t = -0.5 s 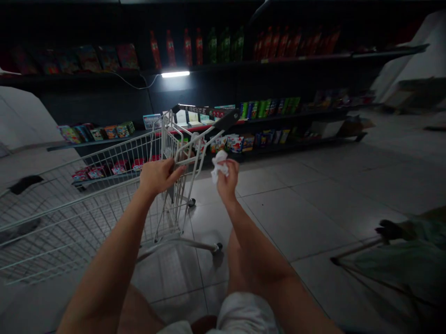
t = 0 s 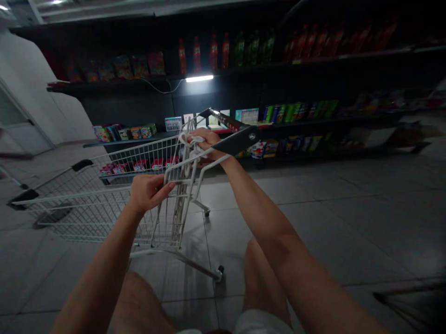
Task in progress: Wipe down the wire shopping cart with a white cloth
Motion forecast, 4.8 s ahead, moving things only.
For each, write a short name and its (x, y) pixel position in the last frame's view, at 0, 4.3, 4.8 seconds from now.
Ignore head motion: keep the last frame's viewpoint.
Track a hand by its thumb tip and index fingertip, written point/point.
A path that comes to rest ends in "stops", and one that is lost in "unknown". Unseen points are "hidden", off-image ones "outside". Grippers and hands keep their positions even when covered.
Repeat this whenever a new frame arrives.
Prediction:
wire shopping cart: (136, 193) (153, 191) (148, 195)
white cloth: (190, 141) (143, 171) (117, 195)
right hand: (192, 142)/(190, 144) (144, 185)/(134, 171) (129, 203)/(122, 198)

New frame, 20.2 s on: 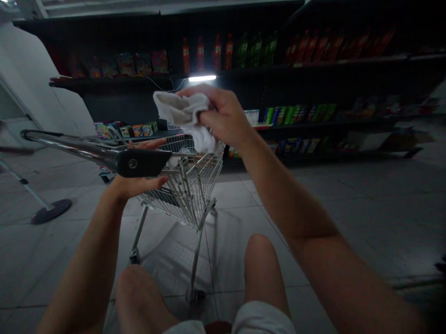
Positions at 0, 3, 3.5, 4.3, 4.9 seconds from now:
wire shopping cart: (183, 181) (165, 173) (170, 171) (169, 175) (167, 180)
white cloth: (185, 113) (161, 192) (169, 191) (155, 191) (165, 213)
left hand: (171, 180)/(167, 145) (104, 165)/(110, 164) (168, 157)/(159, 161) (155, 164)/(141, 170) (140, 171)/(129, 178)
right hand: (195, 118)/(171, 104) (170, 200)/(166, 183) (168, 200)/(166, 188) (155, 195)/(157, 182) (171, 218)/(164, 213)

